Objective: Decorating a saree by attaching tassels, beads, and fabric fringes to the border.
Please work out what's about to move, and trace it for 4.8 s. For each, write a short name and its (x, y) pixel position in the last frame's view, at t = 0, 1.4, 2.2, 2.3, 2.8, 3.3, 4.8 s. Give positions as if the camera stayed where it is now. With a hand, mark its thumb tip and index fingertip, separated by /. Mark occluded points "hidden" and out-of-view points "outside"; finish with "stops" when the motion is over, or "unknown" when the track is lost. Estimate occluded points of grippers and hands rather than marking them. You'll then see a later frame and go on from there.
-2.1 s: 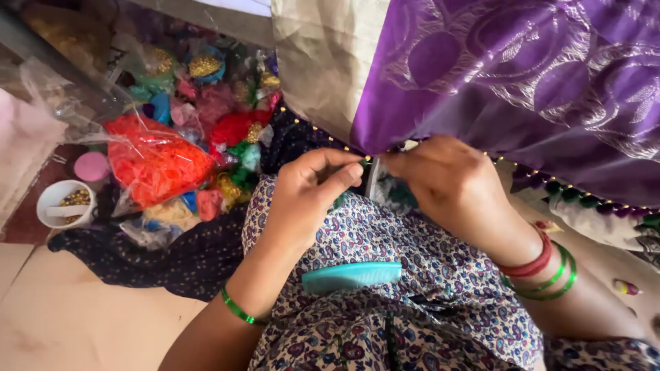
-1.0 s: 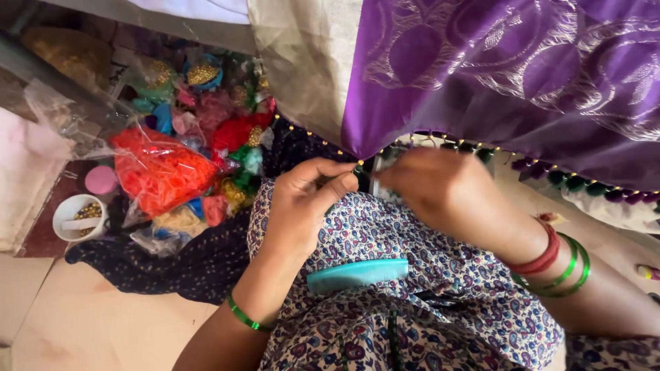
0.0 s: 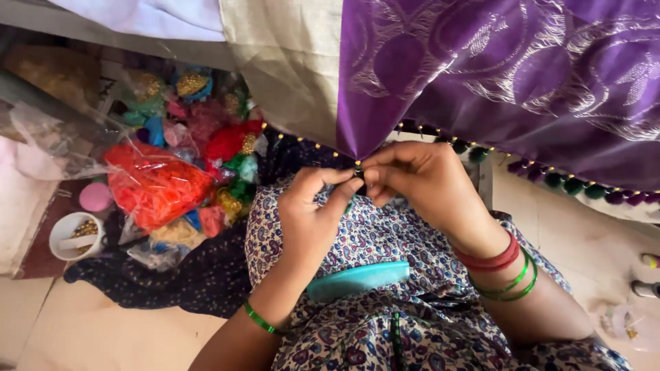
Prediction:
purple and gold saree: (438, 72) (435, 77) (446, 77) (443, 76) (442, 79) (444, 83) (454, 80)
dark green thread bundle: (350, 201) (336, 207) hidden hidden hidden (348, 215) (339, 212)
thin silvery tying thread: hidden (359, 181) (372, 186) (369, 189) (366, 184) (361, 179) (349, 180)
left hand: (355, 181)/(347, 175) (365, 193)/(363, 187) (364, 194)/(365, 191) (362, 196)/(363, 192) (380, 207)/(370, 194) (346, 180)/(342, 178) (353, 190)/(349, 184)
right hand: (373, 175)/(365, 171) (396, 189)/(379, 178) (379, 201)/(377, 176) (376, 198)/(376, 180) (376, 170)/(384, 163) (377, 181)/(378, 173) (364, 185)/(368, 160)

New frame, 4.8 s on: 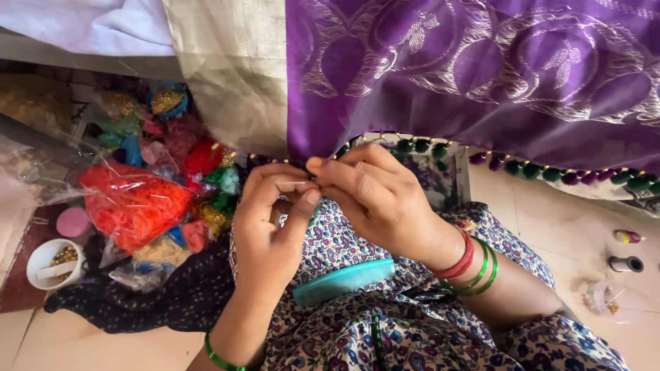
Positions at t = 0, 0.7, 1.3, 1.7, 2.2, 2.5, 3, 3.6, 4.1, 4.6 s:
purple and gold saree: (397, 74) (393, 73) (391, 73) (391, 76) (398, 71) (385, 72) (383, 69) (377, 79) (379, 78) (391, 80)
dark green thread bundle: (312, 214) (317, 214) (292, 210) (317, 219) (305, 200) (303, 196) stops
thin silvery tying thread: (308, 182) (316, 190) (323, 198) (329, 189) (317, 185) (308, 189) (290, 166) (296, 164) (294, 163) (304, 157)
black-handled metal scissors: hidden hidden hidden hidden hidden hidden (400, 301) (400, 312) (403, 314) (457, 277)
left hand: (316, 191)/(311, 186) (309, 193)/(309, 191) (311, 207)/(308, 202) (307, 191)/(296, 193) (286, 172)/(281, 176) (307, 210)/(305, 204) (289, 190)/(286, 184) (302, 183)/(298, 179) (301, 184)/(296, 183) (304, 171)/(300, 172)
right hand: (324, 185)/(319, 161) (324, 185)/(312, 176) (341, 187)/(329, 180) (344, 190)/(342, 190) (354, 185)/(353, 192) (330, 222)/(311, 216) (431, 310)/(409, 287) (422, 287)/(419, 282) (433, 335)/(422, 315) (482, 325)/(477, 311)

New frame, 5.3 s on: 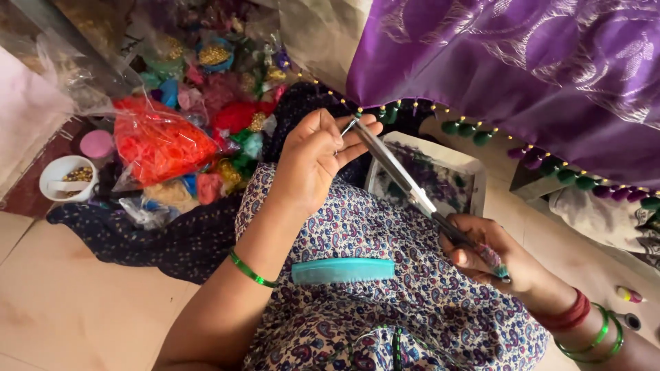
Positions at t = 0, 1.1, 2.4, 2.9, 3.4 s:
purple and gold saree: (464, 60) (484, 68) (482, 60) (446, 79) (446, 79)
dark green thread bundle: hidden (337, 163) hidden (293, 232) (283, 242)
black-handled metal scissors: (426, 205) (458, 222) (438, 173) (395, 295) (372, 301)
left hand: (337, 137)/(335, 139) (373, 127)/(374, 121) (359, 140)/(368, 142) (281, 240)/(292, 244) (256, 223)/(248, 209)
right hand: (461, 256)/(454, 257) (477, 269)/(479, 264) (447, 222)/(473, 207) (424, 308)/(413, 299) (333, 232)/(327, 224)

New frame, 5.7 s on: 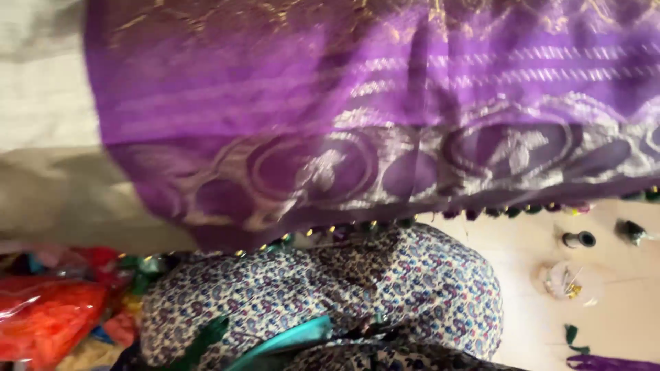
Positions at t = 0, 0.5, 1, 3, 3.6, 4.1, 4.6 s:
purple thread bundle with needle: hidden outside (596, 333) (629, 356) (434, 332) (501, 341) (401, 306)

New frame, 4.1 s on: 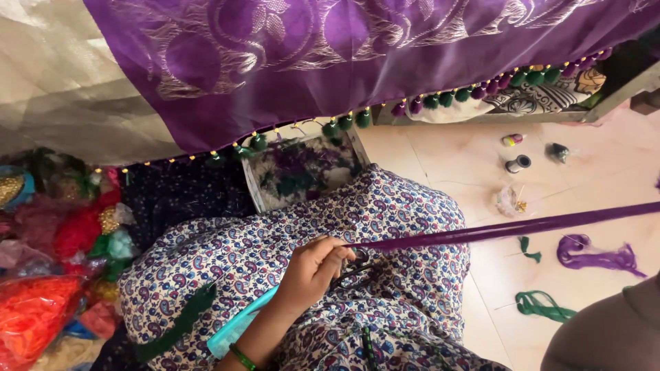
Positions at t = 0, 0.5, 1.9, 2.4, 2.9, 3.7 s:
purple thread bundle with needle: (505, 229) (423, 190) (488, 193) (490, 207) (383, 210) (422, 216)
left hand: (345, 250)/(351, 257) (301, 195)/(295, 180) (369, 237)/(363, 235) (348, 228)/(347, 217) (378, 222)/(385, 214) (392, 249)/(381, 249)

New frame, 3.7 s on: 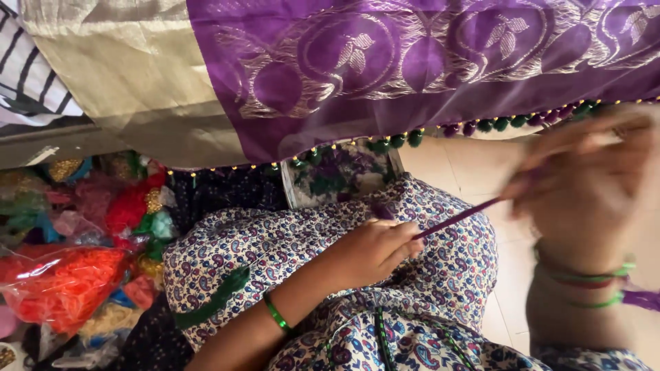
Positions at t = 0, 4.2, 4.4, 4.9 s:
purple and gold saree: (356, 77) (348, 79) (334, 77) (361, 81)
purple thread bundle with needle: (459, 217) (559, 199) (510, 182) (459, 205)
left hand: (420, 247)/(408, 247) (421, 137)/(424, 128) (418, 131)/(418, 127) (431, 162)/(437, 168)
right hand: (610, 142)/(579, 146) (659, 144)/(629, 153) (604, 137)/(596, 141) (499, 178)/(497, 175)

